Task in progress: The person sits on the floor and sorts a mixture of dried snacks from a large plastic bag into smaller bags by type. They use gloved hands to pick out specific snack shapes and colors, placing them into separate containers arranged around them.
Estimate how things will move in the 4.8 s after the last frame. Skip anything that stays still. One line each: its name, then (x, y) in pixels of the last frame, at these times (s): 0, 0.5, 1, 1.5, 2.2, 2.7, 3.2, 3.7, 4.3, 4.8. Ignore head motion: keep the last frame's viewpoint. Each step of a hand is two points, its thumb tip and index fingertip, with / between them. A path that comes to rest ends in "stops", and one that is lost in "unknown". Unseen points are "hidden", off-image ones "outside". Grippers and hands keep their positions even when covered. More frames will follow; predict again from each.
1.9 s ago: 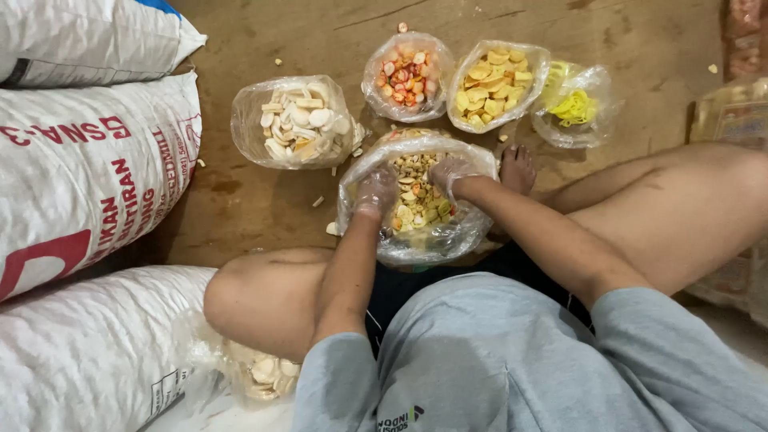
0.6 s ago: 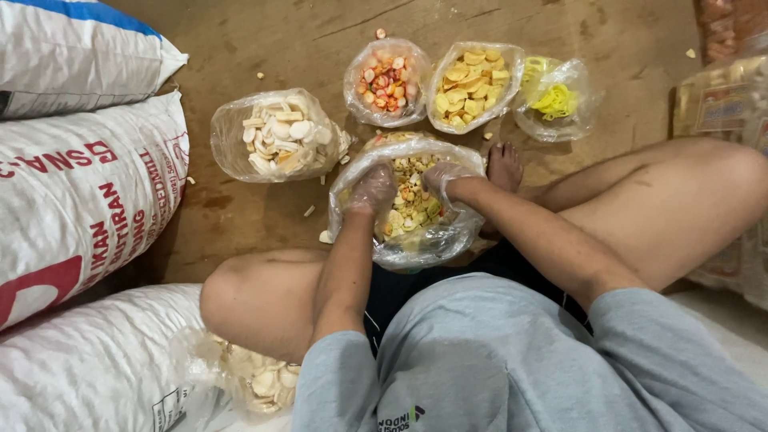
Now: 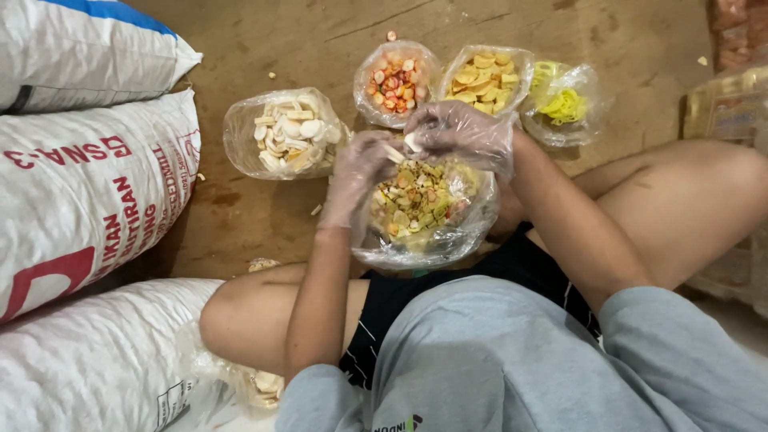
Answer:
round white cracker: (413, 142) (401, 131) (346, 139) hidden hidden hidden hidden hidden hidden hidden
left hand: (390, 146)/(389, 133) (284, 121)/(270, 105) (353, 141)/(354, 141) (295, 138)/(263, 120) (416, 203)/(413, 207) (403, 195)/(401, 197) (394, 195)/(390, 196) (394, 199)/(390, 202) (395, 201)/(392, 205) (426, 180)/(429, 180)
right hand: (421, 142)/(408, 133) (408, 133)/(399, 120) (363, 143)/(360, 123) (372, 182)/(371, 174) (434, 186)/(437, 193) (435, 189)/(439, 189) (418, 195)/(413, 189) (416, 205)/(428, 188) (406, 202)/(410, 187) (435, 158)/(424, 135)

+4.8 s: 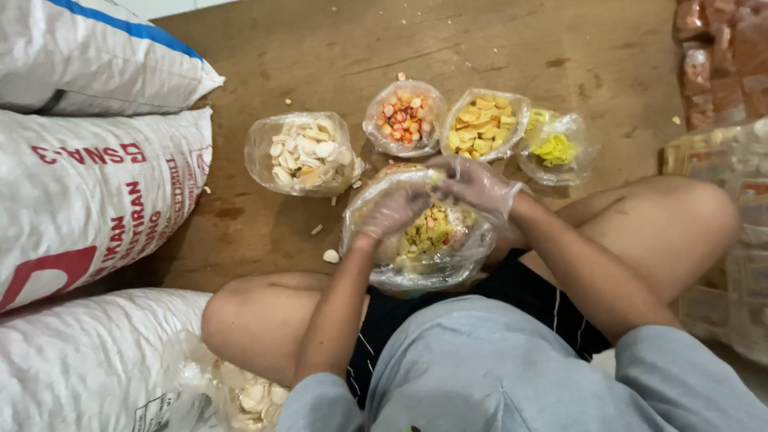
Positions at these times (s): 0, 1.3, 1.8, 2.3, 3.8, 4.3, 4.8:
white stick cracker: hidden (421, 167) (445, 142) (468, 117) stops
left hand: (430, 206)/(432, 207) (412, 168)/(405, 163) (425, 171)/(417, 163) (422, 166)/(415, 156) (409, 234)/(403, 235) stops
right hand: (440, 185)/(431, 164) (425, 173)/(424, 147) (452, 143)/(454, 137) (419, 175)/(417, 168) (548, 270)/(515, 262) (471, 271)/(450, 263) (431, 224)/(437, 225)

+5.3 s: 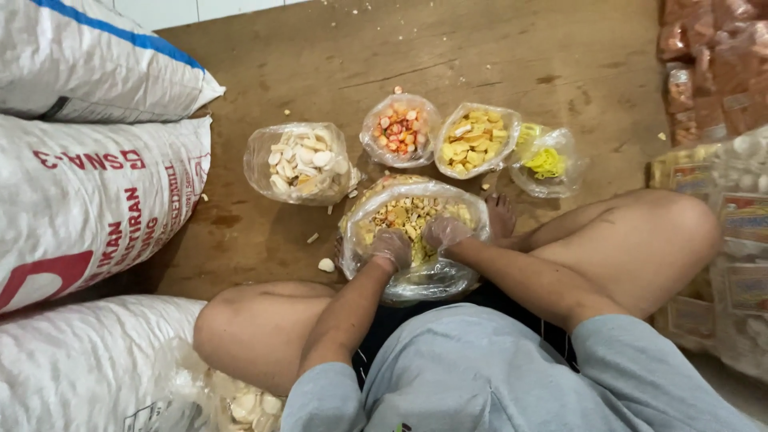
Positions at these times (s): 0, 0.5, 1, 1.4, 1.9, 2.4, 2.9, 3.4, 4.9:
yellow wheel-shaped cracker: hidden hidden hidden hidden (417, 212) (439, 188) (550, 180) hidden (542, 172)
left hand: (407, 245)/(401, 251) (406, 249)/(402, 255) (405, 249)/(402, 253) (393, 241)/(393, 237) (401, 241)/(409, 227) (415, 221)/(417, 213) (411, 235)/(400, 240) (389, 235)/(379, 227) (385, 220)/(374, 225)
right hand: (434, 229)/(434, 228) (436, 238)/(439, 237) (441, 242)/(444, 243) (427, 236)/(436, 233) (425, 208)/(421, 207) (448, 187)/(445, 184) (556, 170)/(571, 177) (541, 139)/(547, 140) (443, 203)/(437, 199)

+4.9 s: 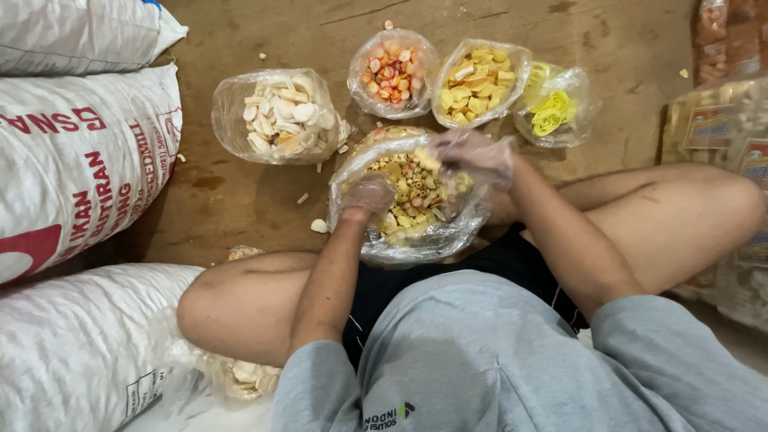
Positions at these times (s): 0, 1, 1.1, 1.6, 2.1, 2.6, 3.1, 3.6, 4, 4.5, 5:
small yellow chip: hidden hidden hidden hidden (407, 161) (446, 101) hidden hidden hidden hidden hidden
left hand: (372, 175)/(361, 180) (395, 182)/(386, 186) (395, 182)/(383, 179) (395, 180)/(387, 189) (395, 139)/(423, 167) (414, 174)/(408, 185) (385, 193)/(382, 186) (398, 185)/(399, 188) (399, 197)/(401, 199) (405, 198)/(408, 206) (411, 193)/(412, 190)
right hand: (434, 157)/(428, 152) (506, 68)/(495, 65) (505, 69)/(496, 66) (531, 55)/(505, 64) (414, 176)/(403, 156) (434, 125)/(446, 114) (416, 183)/(419, 178) (419, 188)/(422, 194) (413, 190)/(418, 188) (412, 182)/(420, 173) (405, 178)/(418, 183)

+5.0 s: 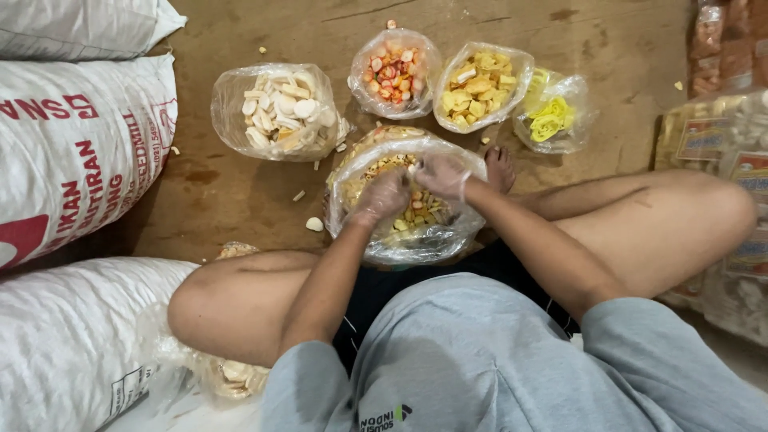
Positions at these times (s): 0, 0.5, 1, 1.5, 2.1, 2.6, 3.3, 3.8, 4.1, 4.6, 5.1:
white stick cracker: (464, 74) (464, 74) (464, 74) hidden hidden hidden hidden hidden (359, 142) hidden hidden
white rectangular cracker: (413, 169) (449, 135) (445, 143) (516, 73) hidden hidden hidden hidden hidden hidden hidden
left hand: (412, 195)/(413, 192) (418, 169)/(417, 157) (421, 169)/(421, 160) (479, 105)/(479, 84) (395, 98)/(394, 87) (301, 110)/(288, 111) (362, 138)/(347, 132) (365, 141)/(362, 111) (365, 147)/(371, 127) (308, 120)/(311, 121) (286, 105)/(276, 101)
right hand: (408, 181)/(420, 185) (458, 130)/(453, 134) (446, 139)/(437, 142) (519, 80)/(516, 82) (420, 104)/(416, 93) (457, 77)/(472, 91) (466, 90)/(464, 94) (388, 117)/(387, 89) (370, 156)/(370, 140) (404, 97)/(366, 91) (480, 88)/(405, 76)

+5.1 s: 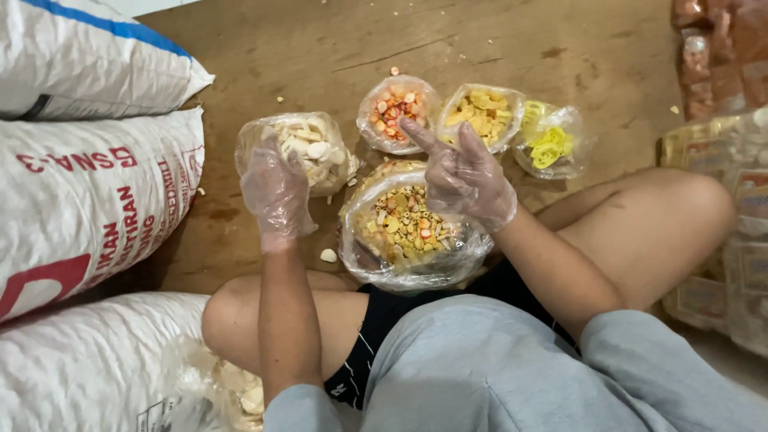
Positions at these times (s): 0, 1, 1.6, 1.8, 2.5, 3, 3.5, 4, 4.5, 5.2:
short white cracker piece: hidden hidden hidden hidden (415, 152) (426, 142) (504, 87) hidden hidden hidden
left hand: (299, 149)/(291, 145) (399, 241)/(393, 249) (388, 234)/(386, 234) (386, 233)/(384, 229) (419, 188)/(419, 177) (385, 168)/(382, 163) (473, 159)/(460, 151) (447, 125)/(447, 121) (343, 121)/(338, 129) (372, 181)/(365, 179)
right hand: (469, 127)/(402, 120) (431, 207)/(435, 218) (418, 215)/(422, 211) (395, 224)/(408, 218) (426, 142)/(420, 150) (436, 135)/(433, 136) (510, 81)/(512, 95) (451, 126)/(451, 127) (456, 103)/(452, 93) (413, 224)/(415, 213)

